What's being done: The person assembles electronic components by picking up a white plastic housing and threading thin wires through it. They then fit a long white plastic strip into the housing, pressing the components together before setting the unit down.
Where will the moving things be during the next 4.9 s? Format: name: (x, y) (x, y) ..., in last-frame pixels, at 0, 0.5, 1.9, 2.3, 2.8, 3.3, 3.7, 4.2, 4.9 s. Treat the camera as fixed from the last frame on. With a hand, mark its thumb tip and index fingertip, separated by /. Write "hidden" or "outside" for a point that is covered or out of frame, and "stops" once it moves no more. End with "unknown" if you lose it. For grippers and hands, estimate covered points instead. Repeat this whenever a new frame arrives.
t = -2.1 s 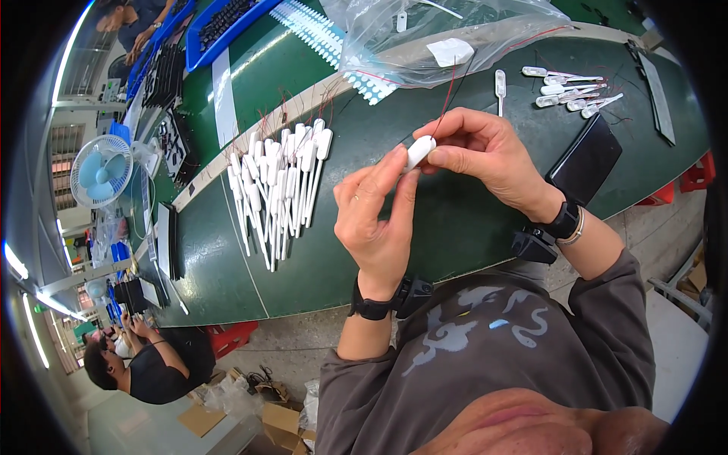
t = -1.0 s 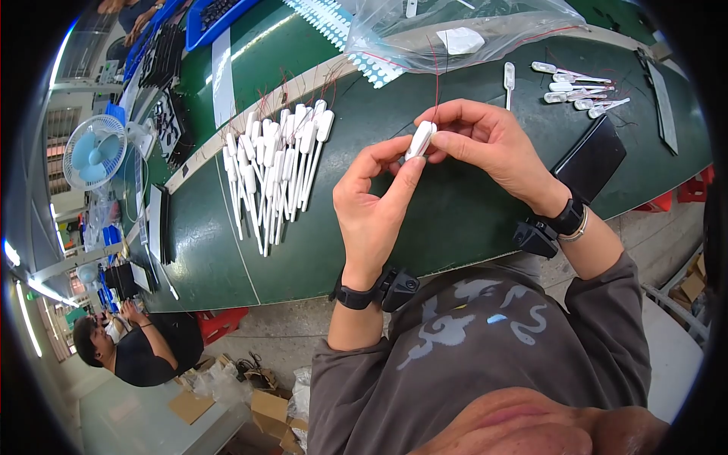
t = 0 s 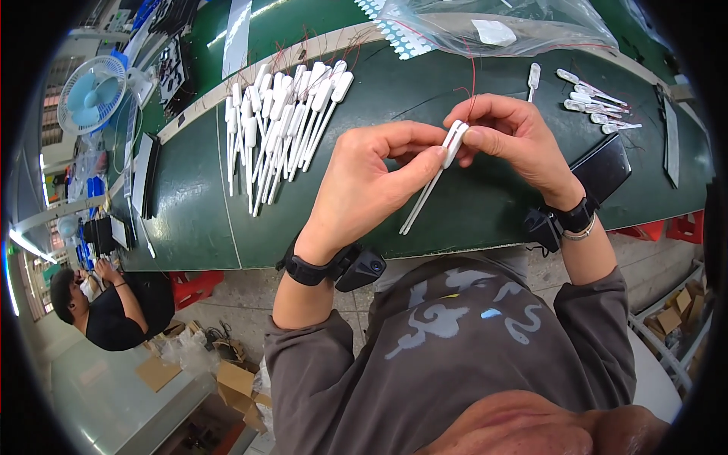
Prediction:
white long-stemmed plastic housing with thin wires: (450, 148) (450, 147) (437, 127) (448, 139) (446, 106) (439, 113) (438, 119) (438, 109) (430, 110)
left hand: (441, 150)/(447, 141) (438, 157)/(438, 140) (409, 140)/(417, 121) (418, 134)/(433, 121) (404, 96)/(395, 59) (443, 126)/(448, 105) (443, 130)/(446, 111) (442, 120)/(445, 95) (437, 121)/(441, 95)
right hand: (465, 133)/(447, 123) (464, 138)/(449, 128) (507, 88)/(483, 63) (462, 129)/(442, 128) (456, 120)/(435, 115) (453, 131)/(432, 119) (452, 137)/(434, 122) (452, 132)/(431, 112) (449, 135)/(429, 115)

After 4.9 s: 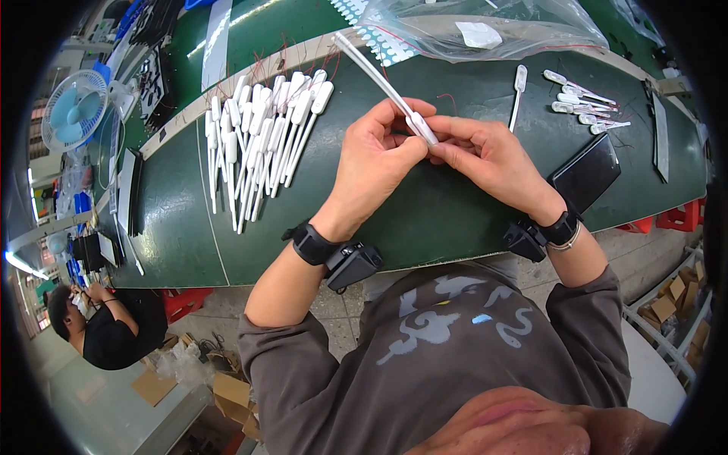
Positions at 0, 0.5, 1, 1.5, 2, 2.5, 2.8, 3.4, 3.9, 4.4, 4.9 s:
white long-stemmed plastic housing with thin wires: (419, 125) (429, 134) (431, 141) (434, 131) (426, 120) (431, 125) (430, 121) (424, 128) (419, 133) (425, 131) (436, 134)
left hand: (426, 137)/(430, 110) (433, 143)/(436, 118) (433, 153)/(439, 131) (434, 147)/(437, 123) (423, 142)/(421, 111) (424, 139)/(423, 108) (426, 135)/(427, 106) (431, 139)/(429, 106) (425, 140)/(428, 113) (418, 134)/(428, 113) (439, 150)/(435, 119)
right hand: (438, 150)/(418, 130) (444, 148)/(426, 138) (451, 147)/(428, 156) (447, 152)/(437, 135) (449, 138)/(439, 119) (450, 146)/(441, 115) (449, 143)/(443, 113) (444, 149)/(437, 122) (441, 152)/(431, 128) (440, 149)/(436, 127) (450, 150)/(448, 128)

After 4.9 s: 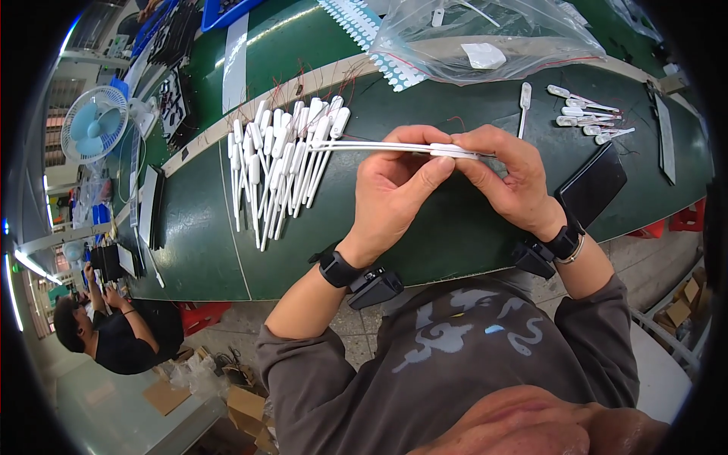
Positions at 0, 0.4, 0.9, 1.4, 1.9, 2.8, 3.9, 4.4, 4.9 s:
white long-stemmed plastic housing with thin wires: (442, 150) (445, 171) (425, 134) (434, 135) (436, 133) (457, 182) (463, 162) (468, 152) (455, 172)
left hand: (445, 166)/(441, 136) (450, 189)/(444, 163) (426, 154)/(416, 129) (431, 153)/(429, 121) (428, 153)/(437, 138) (449, 184)/(447, 165) (452, 178)/(460, 144) (433, 153)/(434, 142) (435, 156)/(423, 160)
right hand: (457, 165)/(453, 144) (460, 182)/(457, 161) (481, 141)/(475, 131) (460, 131)/(448, 149) (460, 148)/(454, 122) (464, 191)/(462, 169) (466, 175)/(459, 145) (474, 153)/(451, 145) (457, 157)/(436, 181)

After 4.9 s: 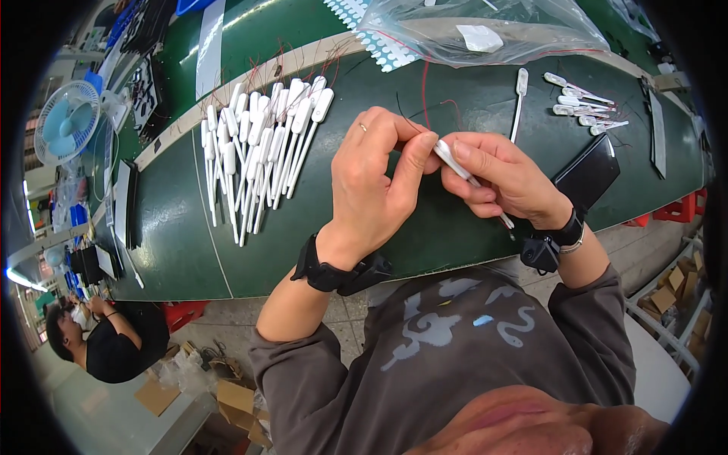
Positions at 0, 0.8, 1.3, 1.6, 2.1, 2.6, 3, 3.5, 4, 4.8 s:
white long-stemmed plastic housing with thin wires: (450, 159) (453, 175) (436, 188) (435, 191) (454, 163) (466, 153) (459, 143) (463, 154) (456, 144) (453, 132)
left hand: (429, 141)/(416, 146) (403, 127)/(414, 151) (410, 144)/(404, 175) (416, 146)/(400, 178) (409, 125)/(433, 133) (451, 156)/(457, 130) (451, 151)/(456, 134) (449, 156)/(453, 144) (443, 145)/(447, 136) (442, 135)/(440, 130)
right hand: (454, 143)/(429, 167) (449, 152)/(436, 201) (438, 187)/(432, 223) (440, 194)/(433, 222) (451, 184)/(436, 195) (460, 167)/(443, 160) (449, 162)/(427, 142) (454, 163)/(437, 149) (450, 155)/(428, 135) (449, 141)/(427, 128)

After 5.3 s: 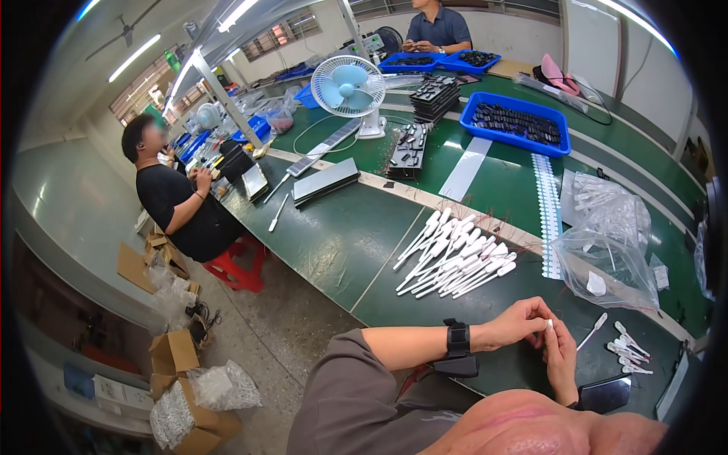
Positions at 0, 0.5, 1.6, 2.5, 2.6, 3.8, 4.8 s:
white long-stemmed plastic housing with thin wires: (551, 325) (551, 328) (548, 332) (537, 339) (536, 338) (537, 342) (554, 322)
left hand: (547, 324)/(549, 320) (548, 326)/(548, 323) (544, 327)/(548, 325) (543, 307)/(541, 320) (544, 306)/(541, 320) (547, 310)/(542, 324) (545, 336)/(546, 340)
right hand: (550, 326)/(541, 313) (548, 329)/(541, 315) (545, 335)/(539, 320) (541, 337)/(520, 351) (541, 337)/(520, 351) (537, 346)/(522, 356) (559, 319)/(547, 310)

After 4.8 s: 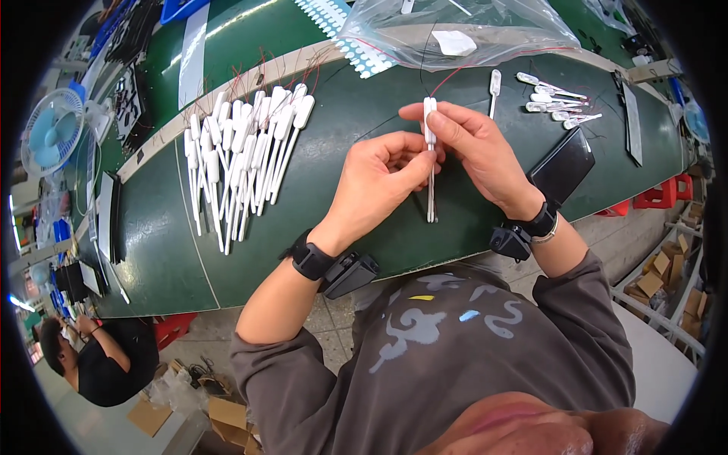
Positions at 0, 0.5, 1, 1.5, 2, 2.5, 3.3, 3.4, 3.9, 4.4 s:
white long-stemmed plastic housing with thin wires: (430, 127) (425, 136) (432, 148) (431, 158) (444, 141) (444, 136) (439, 141) (438, 138) (422, 137) (418, 141)
left hand: (430, 153)/(437, 153) (417, 169)/(418, 164) (423, 184)/(424, 178) (396, 152)/(372, 81) (389, 153)/(366, 101) (397, 155)/(396, 118) (403, 147)/(412, 135) (400, 146)/(407, 137) (396, 146)/(398, 141) (394, 146)/(396, 142)
right hand: (433, 123)/(406, 118) (424, 152)/(409, 121) (429, 159)/(420, 142) (424, 175)/(414, 157) (431, 157)/(422, 133) (433, 155)/(426, 123) (433, 154)/(422, 128) (431, 153)/(419, 127) (428, 145)/(414, 122) (426, 151)/(416, 129)

